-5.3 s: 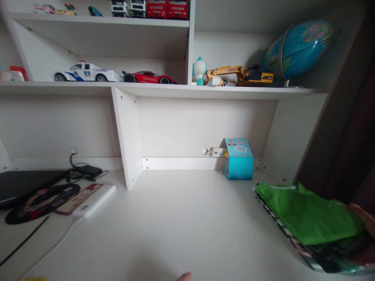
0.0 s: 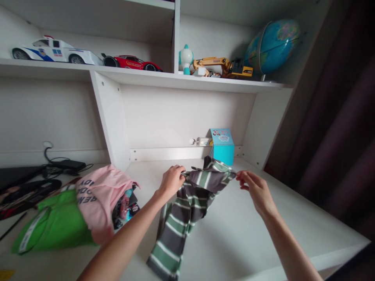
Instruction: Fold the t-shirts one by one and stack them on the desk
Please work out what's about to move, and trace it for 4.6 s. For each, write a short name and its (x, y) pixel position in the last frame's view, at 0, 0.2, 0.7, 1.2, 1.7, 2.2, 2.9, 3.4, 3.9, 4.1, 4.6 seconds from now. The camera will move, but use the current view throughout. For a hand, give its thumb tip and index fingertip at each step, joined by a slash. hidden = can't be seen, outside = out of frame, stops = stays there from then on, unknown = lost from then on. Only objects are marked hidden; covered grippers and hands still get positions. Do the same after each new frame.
green and gray striped t-shirt: (187, 205) (183, 208) (185, 205) (186, 211) (200, 216) (209, 156) (196, 123) (205, 225) (204, 207) (203, 202) (201, 202)
left hand: (179, 176)/(186, 173) (174, 187)/(175, 177) (170, 265)/(178, 269) (180, 184)/(184, 182) (199, 162)/(200, 149) (116, 90)/(115, 75) (121, 82)/(126, 86) (163, 263)/(173, 249) (185, 187)/(183, 180) (185, 185)/(182, 177) (185, 181)/(180, 175)
right hand: (243, 172)/(239, 175) (234, 186)/(231, 189) outside/(178, 252) (191, 229)/(193, 216) (204, 210)/(204, 200) unknown

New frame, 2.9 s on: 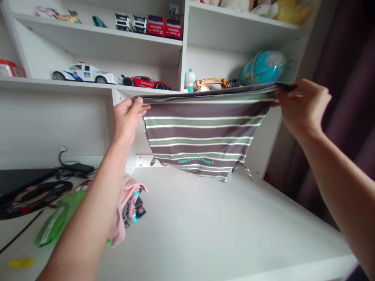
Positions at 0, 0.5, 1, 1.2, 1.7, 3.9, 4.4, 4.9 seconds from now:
green and gray striped t-shirt: (199, 134) (206, 222) (206, 213) (204, 208) (203, 208) (217, 212) (218, 210) (210, 204)
left hand: (145, 103)/(147, 106) (171, 251)/(178, 242) (187, 193)/(186, 186) (188, 190)/(185, 183) (188, 187)/(183, 181) (191, 164)/(189, 165) (191, 178)/(187, 173) (191, 184)/(186, 176)
right hand: (275, 96)/(280, 98) (283, 239)/(272, 229) (239, 192)/(239, 188) (239, 188)/(236, 184) (202, 190)/(203, 183) unknown

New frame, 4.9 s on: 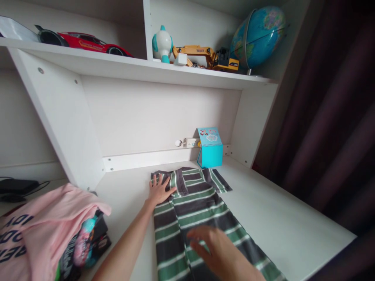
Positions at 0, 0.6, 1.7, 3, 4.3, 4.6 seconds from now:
green and gray striped t-shirt: (199, 219) (193, 222) (184, 238) (186, 222) (177, 209) (182, 216)
left hand: (175, 188)/(169, 177) (172, 184)/(169, 178) (162, 178)/(165, 177) (162, 184)/(165, 182) (159, 186)/(163, 182) (159, 187)/(163, 182)
right hand: (192, 224)/(187, 226) (191, 187)/(191, 188) (168, 211)/(165, 198) (196, 181)/(197, 183) (181, 155)/(181, 155) (175, 177)/(174, 173)

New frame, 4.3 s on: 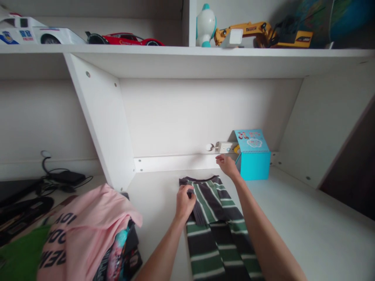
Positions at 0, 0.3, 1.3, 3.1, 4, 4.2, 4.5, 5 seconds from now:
green and gray striped t-shirt: (216, 230) (223, 242) (222, 246) hidden (226, 261) (225, 258) (224, 261) (231, 223)
left hand: (191, 196)/(195, 191) (191, 196)/(196, 191) (212, 205)/(208, 192) unknown
right hand: (217, 161)/(216, 160) (210, 187)/(208, 182) (213, 201)/(213, 190) unknown

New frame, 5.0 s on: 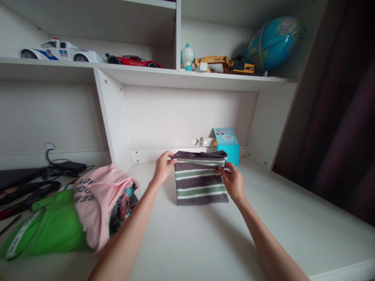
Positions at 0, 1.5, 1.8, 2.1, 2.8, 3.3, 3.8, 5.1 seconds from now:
green and gray striped t-shirt: (200, 179) (199, 203) (210, 199) (253, 194) (302, 204) stops
pink t-shirt with lettering: (101, 200) (101, 200) (101, 200) (101, 200) (101, 200) (101, 200) (106, 203) (186, 235)
left hand: (176, 161)/(175, 158) (170, 190)/(173, 180) (176, 184)/(174, 179) (173, 184)/(174, 178) (173, 184)/(174, 179) (163, 182)/(165, 183) (126, 171)/(123, 175) (152, 164)/(149, 168)
right hand: (220, 170)/(220, 168) (198, 204)/(198, 189) (191, 205)/(200, 190) (241, 201)/(243, 189) (246, 212)/(240, 203) (216, 225)/(211, 211) (216, 227)/(211, 213) (253, 207)/(262, 213)

